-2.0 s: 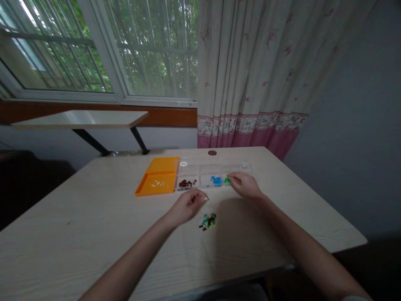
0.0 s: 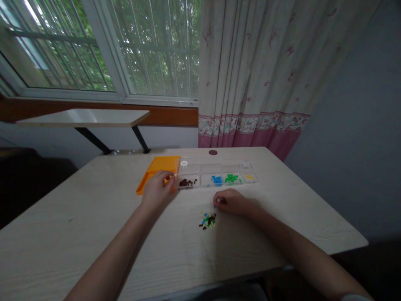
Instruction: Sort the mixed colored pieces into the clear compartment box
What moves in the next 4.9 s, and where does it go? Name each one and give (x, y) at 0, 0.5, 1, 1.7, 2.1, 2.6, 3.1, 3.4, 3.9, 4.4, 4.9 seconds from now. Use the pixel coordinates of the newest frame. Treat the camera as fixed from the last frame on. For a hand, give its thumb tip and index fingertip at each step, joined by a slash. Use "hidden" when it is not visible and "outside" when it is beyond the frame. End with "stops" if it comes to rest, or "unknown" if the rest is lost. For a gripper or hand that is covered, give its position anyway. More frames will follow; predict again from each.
small blue piece: (215, 209) (215, 207) (213, 205) (208, 203) (210, 200) (223, 182) (220, 176) (210, 190) (205, 196) stops
left hand: (174, 178)/(174, 176) (160, 178)/(158, 178) (196, 198)/(200, 198) (206, 205)/(206, 206) (205, 206)/(208, 205) (207, 214)/(210, 216) (207, 204)/(209, 207) (206, 202)/(206, 205) (202, 207)/(203, 210) (203, 204)/(204, 203) (202, 200)/(203, 200)
right hand: (217, 204)/(215, 204) (219, 204)/(214, 205) (218, 205)/(214, 206) (211, 203)/(209, 203) (213, 200)/(212, 200) (224, 183)/(222, 182) (222, 177)/(222, 178) (221, 177)/(221, 178) (209, 198)/(204, 194) (209, 200)/(208, 199) (207, 200)/(206, 199)

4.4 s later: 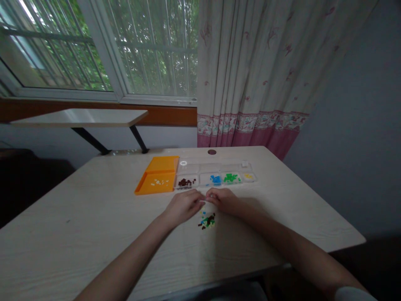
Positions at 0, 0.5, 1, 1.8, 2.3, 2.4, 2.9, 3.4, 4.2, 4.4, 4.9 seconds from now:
small blue piece: (204, 197) (204, 198) (216, 183) (219, 174) hidden hidden hidden hidden hidden hidden hidden
small white piece: hidden hidden hidden (201, 205) (203, 200) (204, 201) (205, 198) (197, 188) hidden hidden hidden
small dark brown piece: hidden hidden hidden hidden hidden hidden hidden (213, 216) (211, 205) (208, 203) (207, 203)
left hand: (202, 203)/(203, 203) (201, 200)/(202, 200) (198, 208)/(207, 210) (199, 207)/(202, 204) (200, 199)/(201, 201) (201, 199)/(202, 202) (203, 198)/(203, 198) (196, 188)/(197, 188) (170, 181)/(170, 181) (196, 196)/(198, 198) (205, 203)/(206, 204)
right hand: (208, 200)/(207, 199) (206, 200)/(205, 198) (218, 184)/(216, 183) (222, 176)/(220, 174) (208, 202)/(207, 199) (207, 203)/(206, 201) (211, 200)/(209, 200) (219, 214)/(213, 214) (215, 206)/(213, 206) (211, 204)/(211, 204) (210, 203)/(209, 203)

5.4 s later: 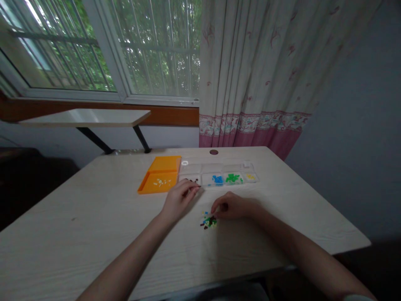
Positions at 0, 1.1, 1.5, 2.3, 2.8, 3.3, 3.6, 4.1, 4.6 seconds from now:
small dark brown piece: (200, 186) (183, 178) hidden hidden hidden hidden hidden hidden hidden
small dark brown piece: hidden (213, 212) (211, 202) (210, 201) (202, 189) (190, 180) (184, 178) hidden hidden
left hand: (198, 189)/(199, 189) (183, 179)/(182, 178) (209, 205)/(210, 205) (206, 202)/(209, 201) (197, 192)/(199, 189) (188, 182)/(187, 181) (183, 180)/(182, 179) (208, 208)/(208, 208) (206, 205)/(208, 205)
right hand: (217, 218)/(213, 214) (215, 214)/(214, 211) (211, 202)/(212, 202) (211, 203)/(212, 202) (213, 215)/(212, 210) (217, 210)/(213, 210) (217, 208)/(213, 210) (213, 203)/(212, 203) (212, 205)/(210, 204)

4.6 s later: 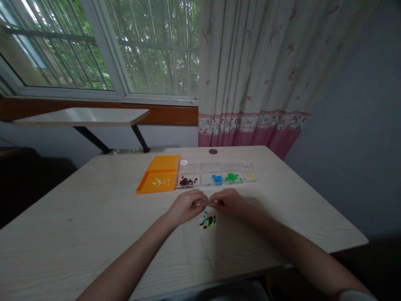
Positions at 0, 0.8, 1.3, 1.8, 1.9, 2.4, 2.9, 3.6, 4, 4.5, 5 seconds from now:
small green piece: (208, 202) (217, 188) (221, 185) (233, 173) (235, 174) hidden hidden hidden hidden hidden hidden
small green piece: hidden hidden hidden hidden hidden (207, 201) (208, 202) (224, 180) (226, 179) (230, 174) hidden
left hand: (205, 204)/(207, 205) (206, 211)/(209, 207) (203, 216)/(208, 214) (202, 215)/(208, 218) (204, 214)/(209, 216) (205, 200)/(205, 201) (208, 204)/(204, 203) (215, 218)/(212, 217) (211, 220)/(213, 217) (211, 220)/(213, 219) (207, 206)/(209, 206)
right hand: (211, 205)/(209, 204) (219, 190)/(218, 189) (222, 186)/(221, 184) (236, 173)/(236, 175) (236, 173)/(237, 175) (210, 204)/(207, 201) (213, 202)/(211, 204) (226, 181)/(224, 180) (228, 180)/(226, 178) (233, 176)/(230, 174) (234, 176)/(231, 174)

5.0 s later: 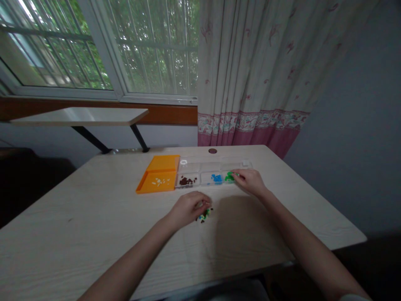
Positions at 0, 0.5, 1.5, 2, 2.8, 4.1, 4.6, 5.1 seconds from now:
small white piece: (210, 204) (209, 196) (209, 197) (200, 185) hidden hidden hidden hidden
small dark brown piece: hidden hidden hidden hidden hidden (204, 194) (196, 184) (184, 177)
left hand: (207, 205)/(209, 206) (207, 199)/(208, 198) (208, 198)/(208, 198) (198, 188)/(199, 188) (159, 177)/(157, 177) (199, 195)/(202, 195) (194, 188)/(195, 186) (182, 179)/(183, 177)
right hand: (234, 176)/(231, 173) (233, 175)/(230, 174) (211, 200)/(209, 198) (215, 209)/(212, 209) (217, 209)/(213, 209) (212, 204)/(209, 204) (213, 211)/(208, 210) (213, 205)/(210, 205)

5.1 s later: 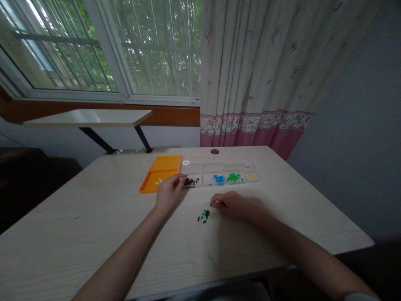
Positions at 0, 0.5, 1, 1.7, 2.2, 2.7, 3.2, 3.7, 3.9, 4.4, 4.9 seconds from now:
small green piece: (211, 206) (212, 201) (211, 198) (210, 198) (220, 186) (225, 182) (237, 172) hidden hidden hidden hidden
small blue piece: hidden hidden hidden hidden hidden hidden hidden (207, 194) (206, 192) (209, 197) (223, 183)
left hand: (185, 179)/(185, 178) (183, 178)/(182, 178) (208, 203)/(211, 200) (208, 201)/(210, 200) (204, 207)/(206, 210) (204, 210)/(206, 213) (203, 210)/(204, 214) (206, 197)/(206, 201) (205, 193)/(205, 198) (209, 196)/(208, 201) (201, 207)/(203, 210)
right hand: (215, 205)/(212, 205) (215, 201)/(214, 202) (214, 199)/(213, 202) (214, 199)/(212, 198) (222, 187)/(220, 187) (227, 182)/(225, 182) (240, 173)/(239, 172) (232, 180)/(229, 179) (216, 194)/(213, 192) (212, 200)/(210, 200) (225, 184)/(225, 184)

